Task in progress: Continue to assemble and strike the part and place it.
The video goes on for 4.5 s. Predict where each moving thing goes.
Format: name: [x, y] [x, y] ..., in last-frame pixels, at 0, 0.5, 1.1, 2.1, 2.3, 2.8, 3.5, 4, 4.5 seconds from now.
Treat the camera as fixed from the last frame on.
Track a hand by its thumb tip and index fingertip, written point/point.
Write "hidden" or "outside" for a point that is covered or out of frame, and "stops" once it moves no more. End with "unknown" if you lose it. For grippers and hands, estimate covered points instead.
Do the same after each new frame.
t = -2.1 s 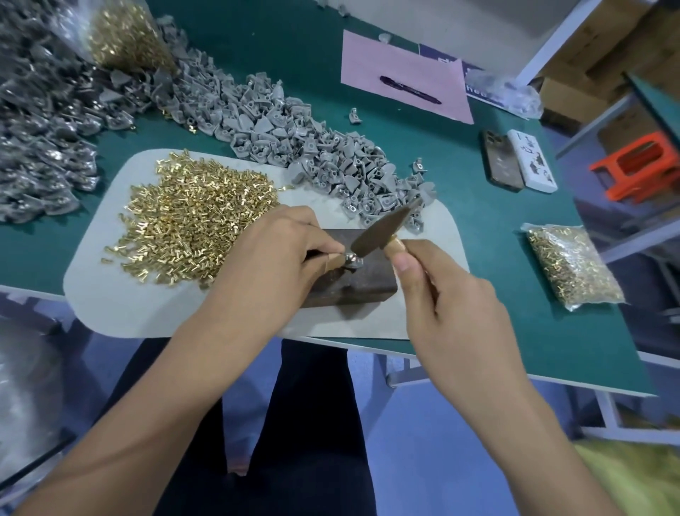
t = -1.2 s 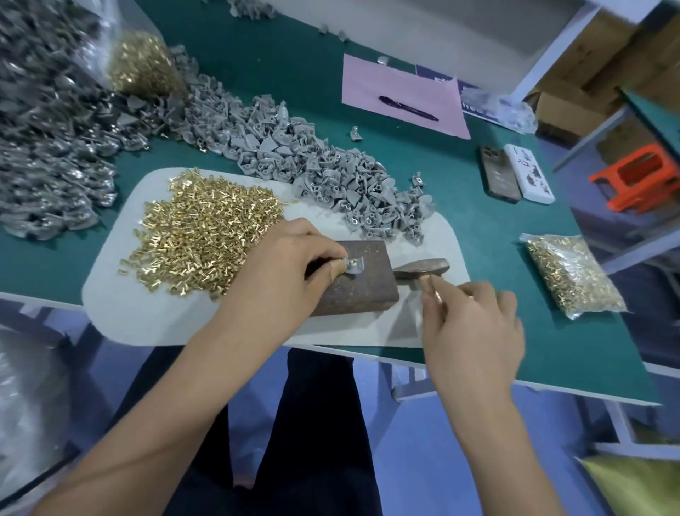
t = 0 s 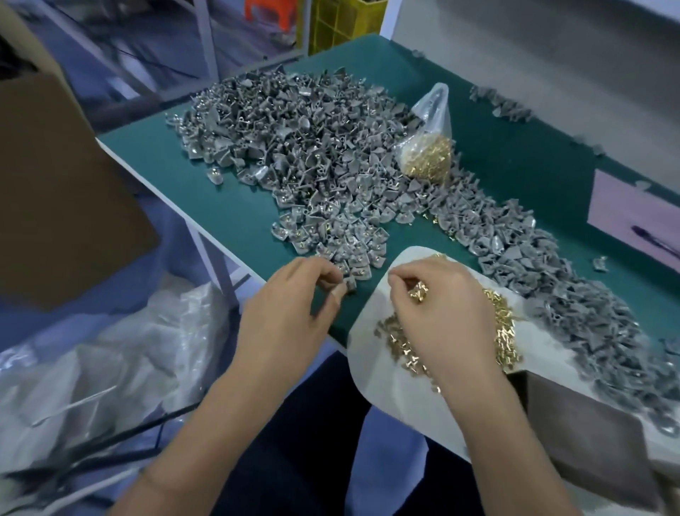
small gray plastic part: hidden hidden hidden outside outside [599, 464] [584, 454] [588, 460] [598, 466]
small brass rivet: hidden [451, 330] [595, 409] hidden hidden [623, 472] [588, 449] [584, 450] [595, 461]
left hand: [339, 290]/[340, 283] [390, 316]/[389, 318] [590, 407]/[593, 420] [667, 414]/[677, 425] outside [587, 457]/[587, 447] [566, 445]/[578, 437] [579, 452]/[586, 446] [590, 460]/[585, 444]
right hand: [397, 277]/[389, 280] [461, 330]/[451, 329] [593, 429]/[603, 417] outside outside [629, 474]/[637, 478] [602, 454]/[599, 468] [598, 460]/[586, 465] [675, 492]/outside

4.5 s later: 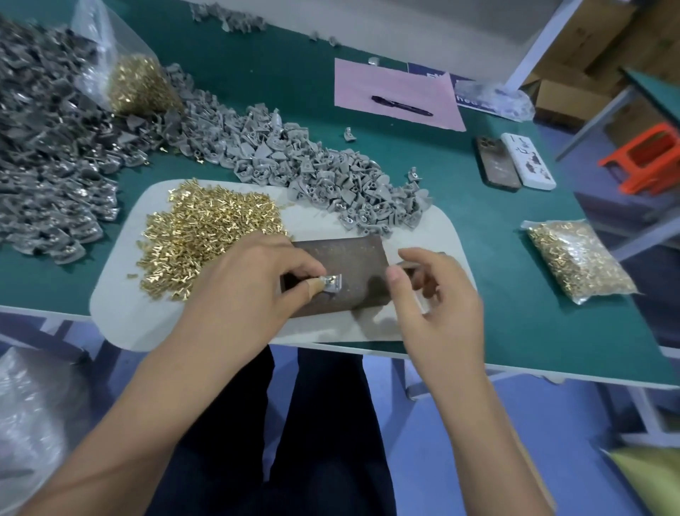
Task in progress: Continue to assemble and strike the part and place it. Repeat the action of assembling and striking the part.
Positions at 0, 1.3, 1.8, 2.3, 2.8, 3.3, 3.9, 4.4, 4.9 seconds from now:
wooden-handled hammer: [416, 277] [372, 271] [371, 269] [433, 269] [426, 254] stops
small gray plastic part: [331, 283] [334, 283] [333, 281] [338, 277] [258, 272] [59, 260] [52, 230] hidden hidden
small brass rivet: hidden hidden hidden hidden hidden hidden [130, 203] [153, 236] [372, 225]
left hand: [326, 283]/[325, 273] [324, 278]/[325, 268] [323, 279]/[323, 270] [332, 274]/[332, 267] [249, 274]/[258, 264] [57, 273]/[60, 262] [97, 274]/[103, 253] [139, 240]/[147, 246] [350, 221]/[360, 223]
right hand: [391, 271]/[398, 253] [389, 278]/[381, 253] [389, 278]/[382, 251] [451, 313]/[439, 266] [271, 271]/[266, 268] [74, 256]/[70, 262] [138, 198]/[128, 204] [171, 239]/[152, 230] [381, 231]/[377, 230]

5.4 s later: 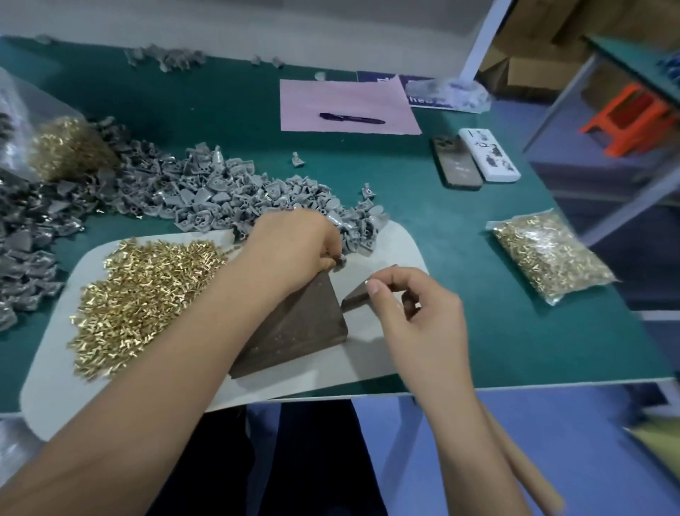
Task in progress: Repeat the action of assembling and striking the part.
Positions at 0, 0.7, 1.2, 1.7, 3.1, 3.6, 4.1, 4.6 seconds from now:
wooden-handled hammer: [367, 295] [367, 295] [367, 295] [367, 295] [367, 295] [367, 295] [367, 295] [391, 293]
small gray plastic part: [339, 261] [263, 325] [261, 321] [259, 330] [263, 328] [256, 327] [260, 328] [282, 327]
small brass rivet: [368, 281] [290, 315] [291, 312] [255, 324] [265, 325] [252, 322] [255, 323] [281, 327]
left hand: [337, 254]/[338, 244] [257, 319]/[270, 310] [270, 337]/[253, 319] [250, 335]/[256, 325] [249, 330]/[254, 316] [246, 330]/[252, 319] [251, 325]/[254, 315] [271, 329]/[274, 323]
right hand: [373, 286]/[370, 292] [298, 316]/[292, 319] [298, 314]/[292, 314] [261, 321]/[259, 329] [276, 312]/[267, 320] [260, 319]/[259, 324] [265, 322]/[256, 329] [408, 305]/[412, 302]

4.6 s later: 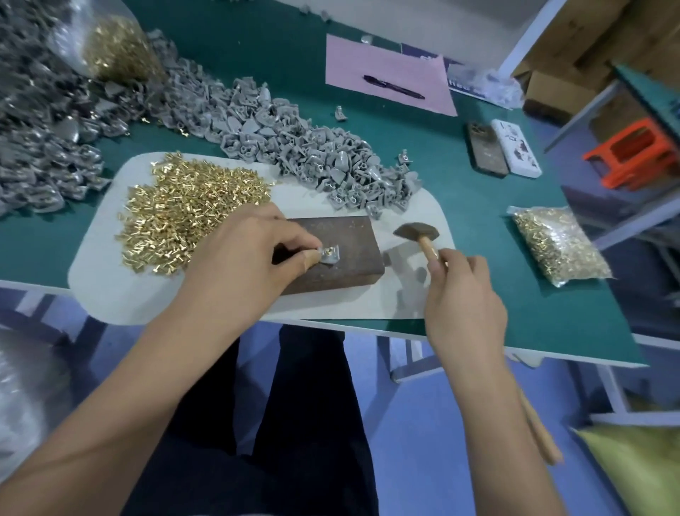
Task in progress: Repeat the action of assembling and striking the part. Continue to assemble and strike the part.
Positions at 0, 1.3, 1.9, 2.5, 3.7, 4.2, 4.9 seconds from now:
wooden-handled hammer: [426, 246] [384, 235] [403, 239] [409, 262] stops
small gray plastic part: [329, 254] [332, 251] [330, 251] [296, 241] [47, 215] stops
small brass rivet: [330, 252] [333, 248] [331, 249] [295, 239] hidden hidden hidden
small brass rivet: hidden hidden hidden hidden [87, 176] [217, 181] [262, 191]
left hand: [322, 252]/[325, 248] [324, 244]/[320, 243] [321, 245]/[318, 244] [278, 242]/[280, 237] [53, 241]/[61, 228] [89, 211]/[107, 193] [256, 178]/[267, 199]
right hand: [440, 260]/[439, 261] [404, 244]/[391, 226] [418, 251]/[409, 232] [344, 226]/[337, 222] [98, 175]/[87, 183] [223, 188]/[211, 181] [268, 203]/[264, 185]

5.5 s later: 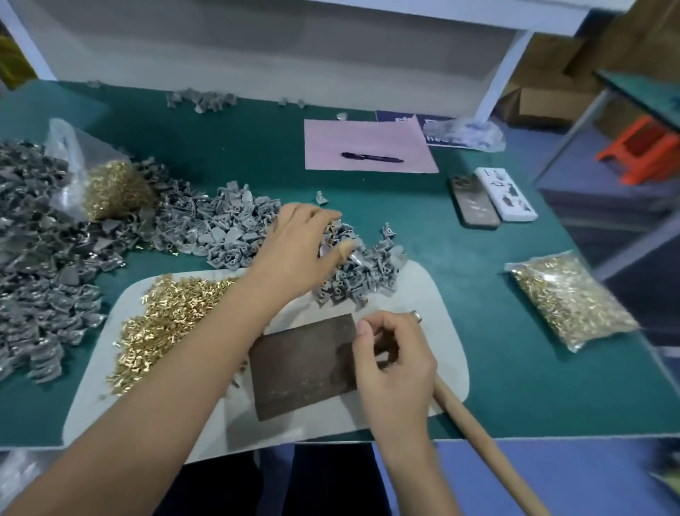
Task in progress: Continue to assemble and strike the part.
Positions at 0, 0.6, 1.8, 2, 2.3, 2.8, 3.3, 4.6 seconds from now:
small gray plastic part: hidden hidden hidden hidden hidden hidden [429, 293] [412, 299]
bunch of gray plastic parts: [353, 268] [356, 276] [336, 295] [336, 295] [347, 298] [363, 304] [372, 320] [359, 308]
left hand: [352, 241]/[338, 214] [373, 252]/[363, 243] [338, 209]/[340, 208] [348, 226]/[355, 233] [355, 244]/[367, 249] [365, 258]/[381, 267] [445, 319]/[441, 281] [412, 318]/[419, 296]
right hand: [366, 325]/[363, 324] [363, 323]/[360, 324] [372, 227]/[369, 232] [374, 239]/[371, 242] [377, 255]/[376, 258] [429, 258]/[425, 263] [463, 298]/[456, 301] [438, 317]/[436, 323]

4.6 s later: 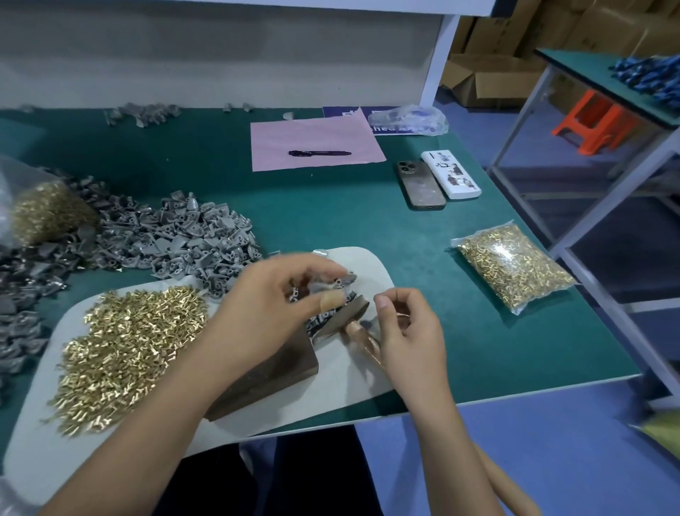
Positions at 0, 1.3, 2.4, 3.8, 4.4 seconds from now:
wooden-handled hammer: [355, 331] [355, 331] [351, 335] [295, 326] [275, 349]
small gray plastic part: [342, 281] [223, 364] [233, 363] [244, 360] [243, 363]
small brass rivet: hidden [220, 359] [233, 362] [245, 359] [243, 361]
left hand: [343, 299]/[349, 277] [213, 376]/[220, 361] [221, 367]/[224, 356] [234, 365]/[233, 353] [233, 366]/[232, 354]
right hand: [381, 297]/[379, 303] [226, 362]/[229, 363] [354, 356]/[363, 331] [300, 339]/[312, 373] [279, 368]/[298, 386]

